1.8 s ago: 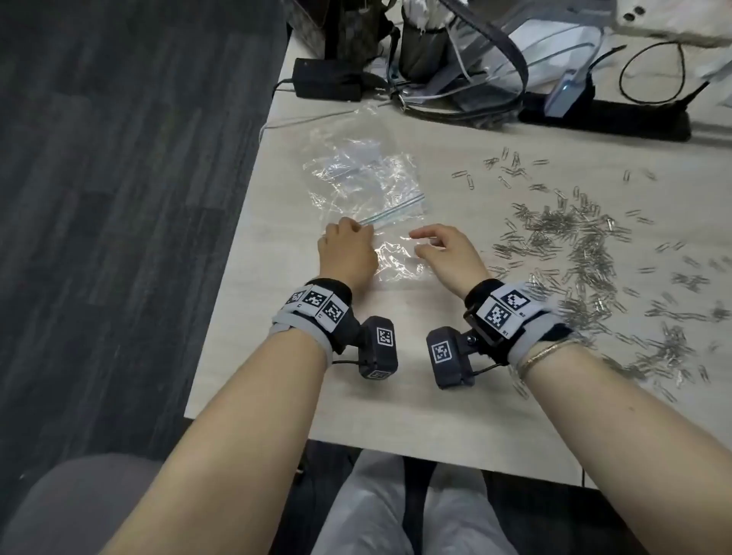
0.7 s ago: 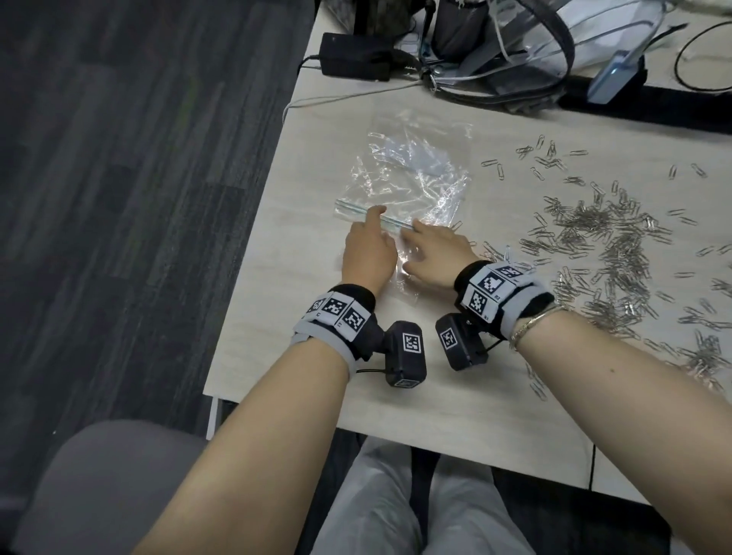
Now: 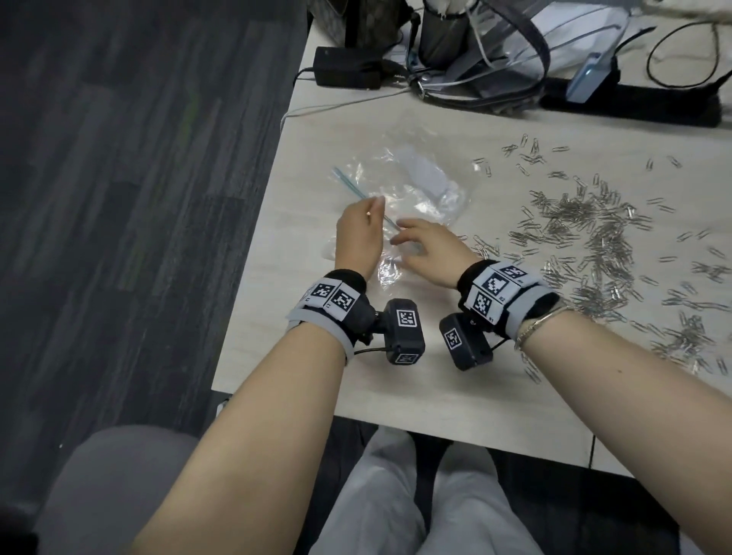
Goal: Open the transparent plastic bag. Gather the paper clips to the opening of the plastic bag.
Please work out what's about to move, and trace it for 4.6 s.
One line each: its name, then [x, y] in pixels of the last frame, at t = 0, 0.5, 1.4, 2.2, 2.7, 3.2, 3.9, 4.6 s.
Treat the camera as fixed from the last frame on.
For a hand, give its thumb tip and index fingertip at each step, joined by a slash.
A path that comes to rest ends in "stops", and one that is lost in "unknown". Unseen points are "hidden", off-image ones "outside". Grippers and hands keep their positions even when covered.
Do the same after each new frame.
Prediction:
clear zip bag with blue seal: [409, 187] [473, 168] [697, 292] outside outside outside outside outside
left hand: [381, 197]/[385, 204] [472, 173]/[476, 122] outside outside outside outside outside outside
right hand: [401, 255]/[390, 237] [481, 166]/[485, 108] outside outside outside outside outside outside

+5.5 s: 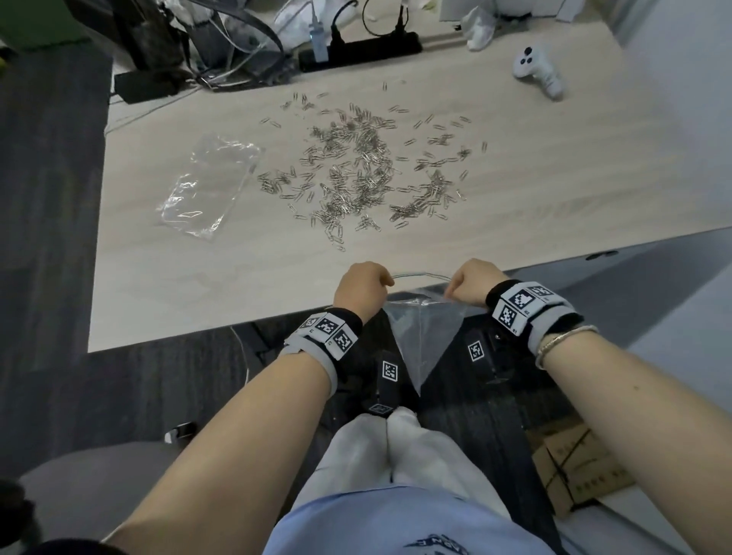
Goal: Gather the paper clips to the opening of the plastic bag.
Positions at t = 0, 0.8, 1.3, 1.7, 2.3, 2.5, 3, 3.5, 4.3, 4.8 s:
clear zip bag with blue seal: [421, 323] [397, 304] [413, 286] [409, 289] [415, 280] [411, 282] [407, 285] [387, 268] [392, 236] [388, 235]
pile of silver paper clips: [360, 166] [360, 166] [362, 168] [355, 168] [361, 175] [359, 177] [350, 171] [353, 178] [351, 180] [348, 184]
left hand: [376, 286]/[391, 287] [365, 264]/[380, 266] [380, 251]/[391, 256] [373, 257]/[383, 260] [381, 251]/[392, 255] [380, 251]/[390, 256] [381, 251]/[389, 256] [355, 242]/[364, 243] [357, 206]/[367, 211] [354, 208]/[364, 216]
right hand: [454, 295]/[448, 300] [453, 211]/[441, 193] [445, 183]/[453, 159] [393, 207]/[394, 180] [461, 138]/[470, 117] [434, 141]/[441, 124] [374, 188]/[372, 167] [422, 129]/[430, 112] [389, 109]/[386, 89] [361, 118]/[356, 105]

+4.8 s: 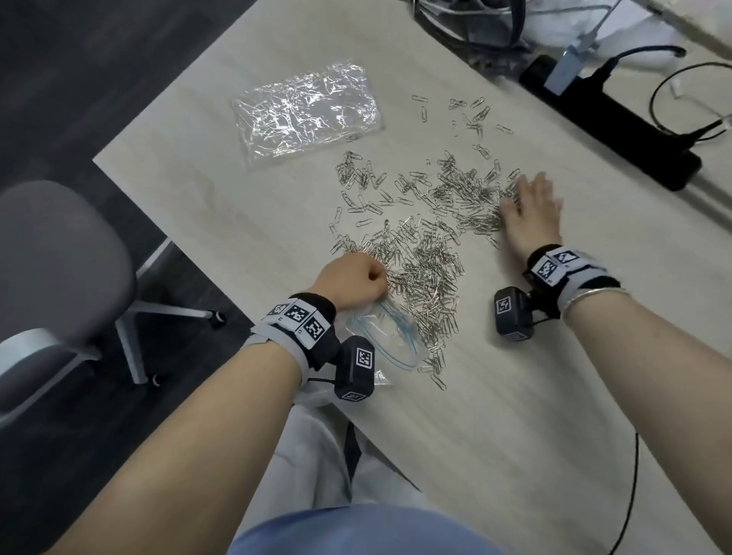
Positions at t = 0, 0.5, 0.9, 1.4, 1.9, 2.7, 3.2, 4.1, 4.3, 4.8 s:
clear zip bag with blue seal: [375, 341] [380, 334] [365, 322] [362, 299] [368, 297] [345, 297] [343, 309] [340, 318] [330, 314] [326, 314]
pile of silver paper clips: [432, 235] [421, 236] [419, 239] [423, 248] [418, 255] [417, 263] [408, 271] [403, 280] [414, 280] [406, 285]
left hand: [379, 280]/[380, 297] [380, 276]/[382, 292] [357, 258]/[364, 274] [351, 242]/[358, 258] [357, 238]/[362, 256] [332, 238]/[339, 255] [327, 250]/[335, 265] [321, 260]/[329, 275] [313, 257]/[321, 272] [311, 259]/[318, 272]
right hand: [505, 199]/[523, 177] [459, 199]/[461, 178] [451, 215]/[476, 185] [476, 121]/[497, 94] [402, 181]/[405, 153] [393, 140]/[401, 111] [357, 164]/[369, 133] [353, 194]/[356, 159] [350, 162]/[361, 130] [330, 206]/[326, 170]

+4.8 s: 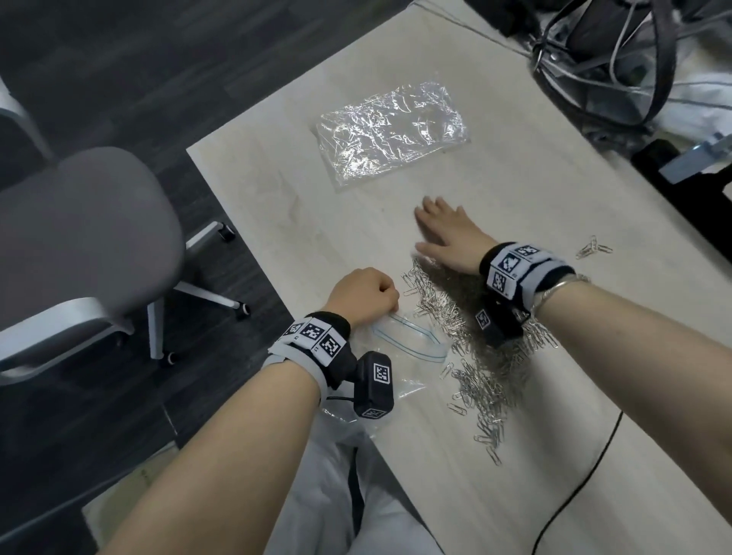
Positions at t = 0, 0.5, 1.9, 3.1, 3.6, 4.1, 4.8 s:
clear zip bag with blue seal: [395, 360] [412, 387] [402, 421] [381, 442] [341, 432] [353, 445] [354, 454]
pile of silver paper clips: [475, 343] [480, 340] [466, 358] [449, 350] [467, 346] [469, 377] [443, 382]
left hand: [389, 299]/[394, 315] [411, 323]/[410, 339] [406, 350]/[404, 367] [395, 368]/[388, 382] [359, 362]/[355, 375] [378, 375]/[368, 393] [383, 381]/[374, 399]
right hand: [416, 248]/[417, 209] [464, 297]/[463, 255] [477, 324]/[484, 286] [474, 292]/[492, 265] [391, 313]/[398, 277] [417, 369]/[416, 334] [462, 338]/[485, 311]

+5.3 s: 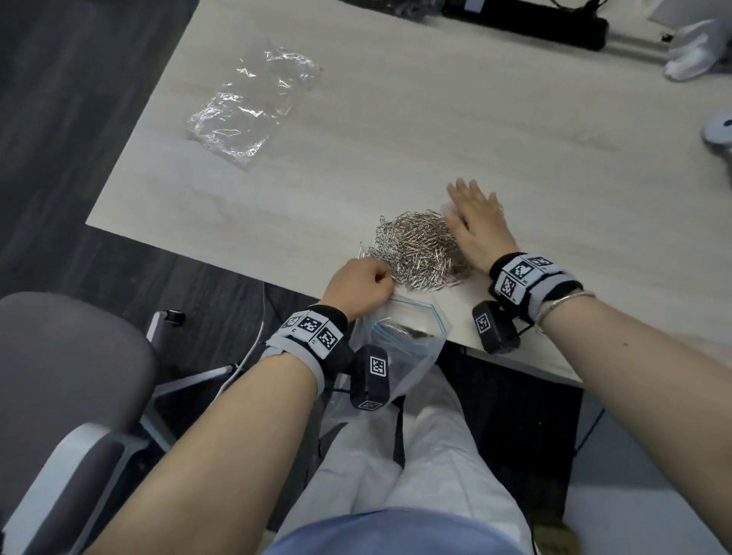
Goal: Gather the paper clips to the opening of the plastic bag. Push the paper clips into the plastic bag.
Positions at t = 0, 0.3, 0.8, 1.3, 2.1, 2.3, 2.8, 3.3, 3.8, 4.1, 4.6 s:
clear zip bag with blue seal: [397, 349] [396, 353] [395, 358] [394, 365] [426, 376] [438, 383] [423, 382] [399, 398] [385, 394] [386, 388] [394, 375]
pile of silver paper clips: [419, 249] [428, 248] [404, 253] [408, 255] [416, 260] stops
left hand: [385, 279]/[382, 293] [387, 290]/[390, 300] [386, 302]/[393, 313] [385, 309]/[392, 320] [418, 330]/[428, 336] [432, 338]/[441, 337] [423, 357]/[435, 328] [376, 351]/[388, 353] [359, 350]/[375, 348] [354, 344]/[380, 342] [376, 346]/[391, 340]
right hand: [446, 212]/[450, 185] [481, 219]/[492, 197] [425, 244]/[432, 216] [433, 274]/[451, 243] [482, 292]/[472, 281] [471, 310]/[464, 321] [435, 379]/[431, 378] [419, 387]/[424, 347] [417, 379]/[414, 343] [422, 368]/[430, 342] [432, 386]/[430, 353]

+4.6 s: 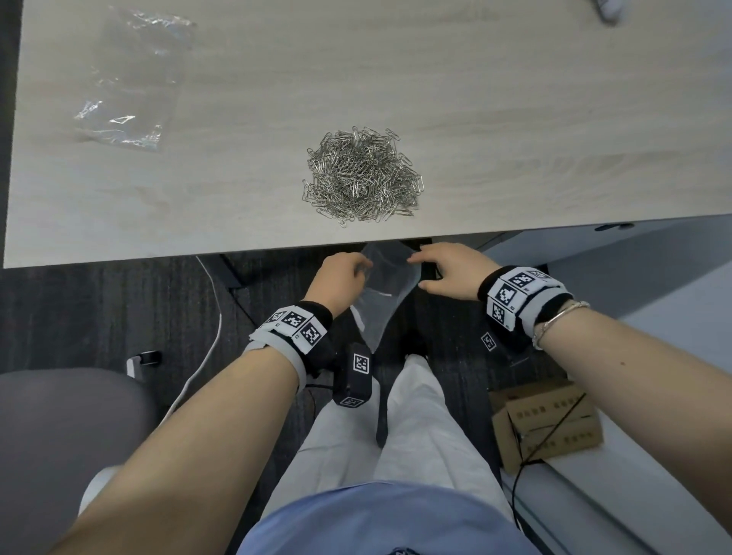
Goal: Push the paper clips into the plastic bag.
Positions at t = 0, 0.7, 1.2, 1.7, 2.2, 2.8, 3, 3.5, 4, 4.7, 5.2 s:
clear zip bag with blue seal: [383, 289] [388, 283] [386, 284] [382, 287] [373, 291] [375, 286] [372, 287] [364, 287] [356, 289] [345, 291] [346, 289]
left hand: [357, 269]/[369, 261] [367, 261]/[361, 269] [365, 262]/[362, 258] [362, 257]/[365, 246] [353, 256]/[352, 266] [356, 259]/[353, 268] [352, 262]/[347, 267] [344, 260]/[340, 264] [333, 259]/[331, 264] [322, 260]/[318, 265] [321, 261]/[317, 264]
right hand: [419, 281]/[407, 257] [419, 227]/[412, 192] [421, 218]/[419, 186] [399, 245]/[392, 220] [380, 247]/[378, 217] [401, 230]/[396, 198] [384, 241]/[375, 208] [378, 242]/[369, 207] [366, 252]/[351, 227] [338, 240]/[325, 215] [352, 237]/[333, 211]

